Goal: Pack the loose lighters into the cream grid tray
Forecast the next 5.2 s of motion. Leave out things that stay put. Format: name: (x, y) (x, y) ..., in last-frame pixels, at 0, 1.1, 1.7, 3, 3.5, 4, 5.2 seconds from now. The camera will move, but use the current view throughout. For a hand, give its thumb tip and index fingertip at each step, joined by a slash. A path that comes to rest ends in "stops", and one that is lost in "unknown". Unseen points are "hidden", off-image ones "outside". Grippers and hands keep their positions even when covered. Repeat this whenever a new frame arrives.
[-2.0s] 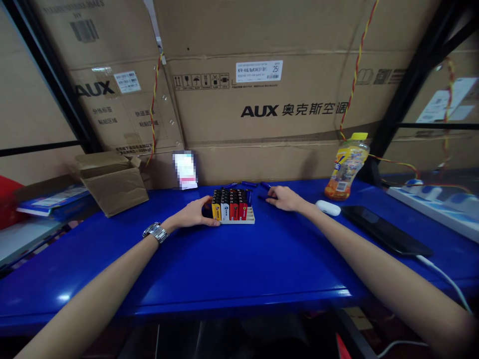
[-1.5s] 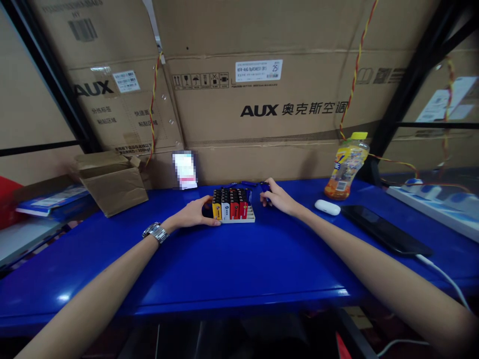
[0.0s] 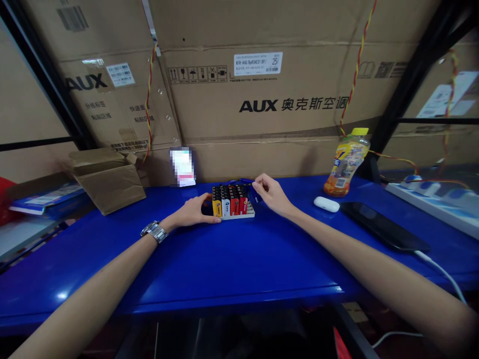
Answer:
blue lighter: (257, 195) hidden (261, 183) (255, 186) (245, 189) (244, 198) (244, 198)
right hand: (253, 182)/(258, 187) (263, 189)/(266, 189) (258, 186)/(258, 181) (251, 183)/(252, 187) (247, 190)/(246, 188) (248, 191)/(249, 183) (243, 196)/(233, 188)

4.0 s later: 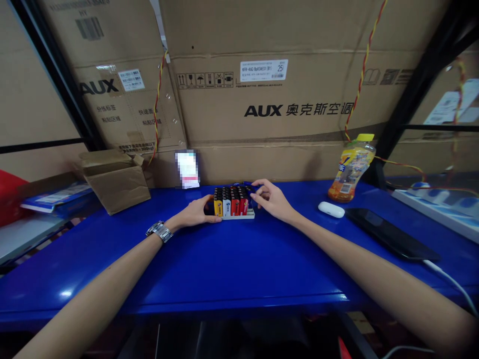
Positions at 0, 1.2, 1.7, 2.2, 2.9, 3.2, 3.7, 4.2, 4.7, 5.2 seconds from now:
blue lighter: hidden hidden hidden (258, 193) (262, 196) (258, 199) (257, 200) (248, 196) stops
right hand: (252, 194)/(253, 187) (246, 199)/(236, 191) (255, 200)/(251, 195) (258, 197)/(255, 193) (259, 181)/(254, 192) (258, 187)/(255, 190) (253, 184)/(252, 190) (248, 190)/(245, 190) (260, 185)/(255, 184) (267, 198)/(266, 195)

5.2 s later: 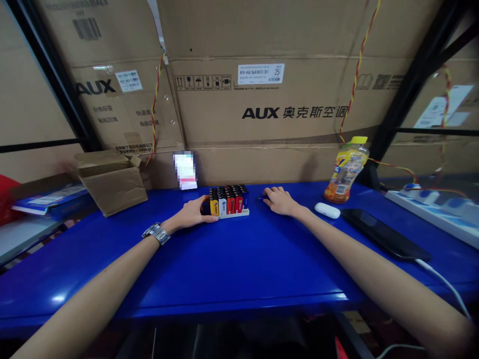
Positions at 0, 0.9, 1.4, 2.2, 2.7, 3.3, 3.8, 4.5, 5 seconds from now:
blue lighter: (264, 197) (274, 185) (267, 191) (265, 193) (260, 195) (247, 205) (250, 227) (253, 219) (257, 202)
right hand: (265, 199)/(264, 196) (261, 188)/(267, 188) (259, 184)/(264, 193) (252, 197)/(262, 200) (256, 184)/(253, 196) (246, 196)/(250, 196) (243, 210)/(257, 211) (250, 218)/(251, 208) (254, 197)/(257, 191)

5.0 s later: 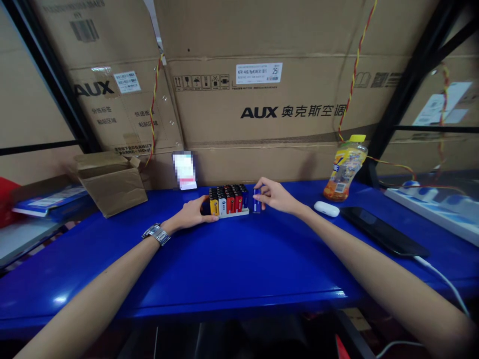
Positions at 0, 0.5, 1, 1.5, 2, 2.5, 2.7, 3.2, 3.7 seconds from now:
cream grid tray: (231, 212) (232, 213) (233, 212) (244, 218) (245, 218) (237, 214) (230, 213) stops
blue lighter: (257, 201) (247, 202) (246, 202) hidden hidden hidden hidden hidden hidden
left hand: (219, 217)/(213, 198) (219, 217)/(214, 198) (222, 218)/(214, 200) (239, 225)/(233, 213) (267, 189)/(254, 175) (255, 193)/(253, 181) (245, 190)/(244, 181) (246, 190)/(242, 179) (243, 193)/(245, 179)
right hand: (253, 197)/(257, 191) (247, 200)/(248, 192) (251, 195)/(252, 189) (262, 201)/(263, 201) (264, 202)/(262, 202) (265, 202)/(260, 202) (262, 204)/(258, 201) stops

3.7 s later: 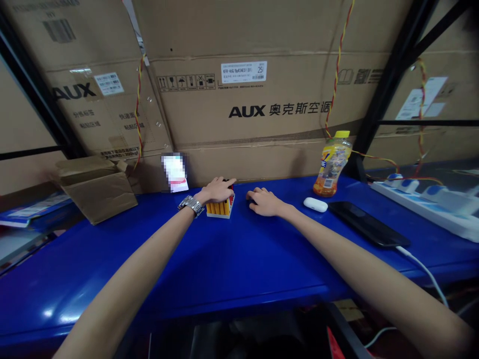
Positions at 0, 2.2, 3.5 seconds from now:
cream grid tray: (220, 212) (238, 183) (248, 179)
left hand: (234, 193)/(236, 179) (226, 187)/(222, 185) (235, 193)/(234, 193)
right hand: (252, 204)/(248, 200) (238, 188)/(232, 176) (248, 182)/(243, 174)

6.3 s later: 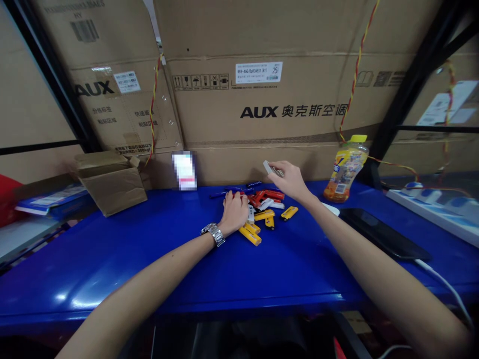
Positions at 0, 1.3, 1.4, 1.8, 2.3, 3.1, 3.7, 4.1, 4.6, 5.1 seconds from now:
cream grid tray: (270, 170) (197, 215) (200, 217) (225, 214) (243, 210) stops
white lighter: hidden (239, 210) (241, 209) (248, 206) (245, 199) (211, 199) (213, 201) (216, 194) (223, 197) (225, 199)
right hand: (270, 174)/(264, 168) (242, 212)/(234, 213) (242, 213)/(237, 210) (249, 206)/(243, 207) (242, 195)/(246, 191) (252, 190)/(254, 196) (256, 191)/(256, 197) (260, 191)/(260, 197) (261, 195)/(262, 201) (260, 195)/(262, 200)

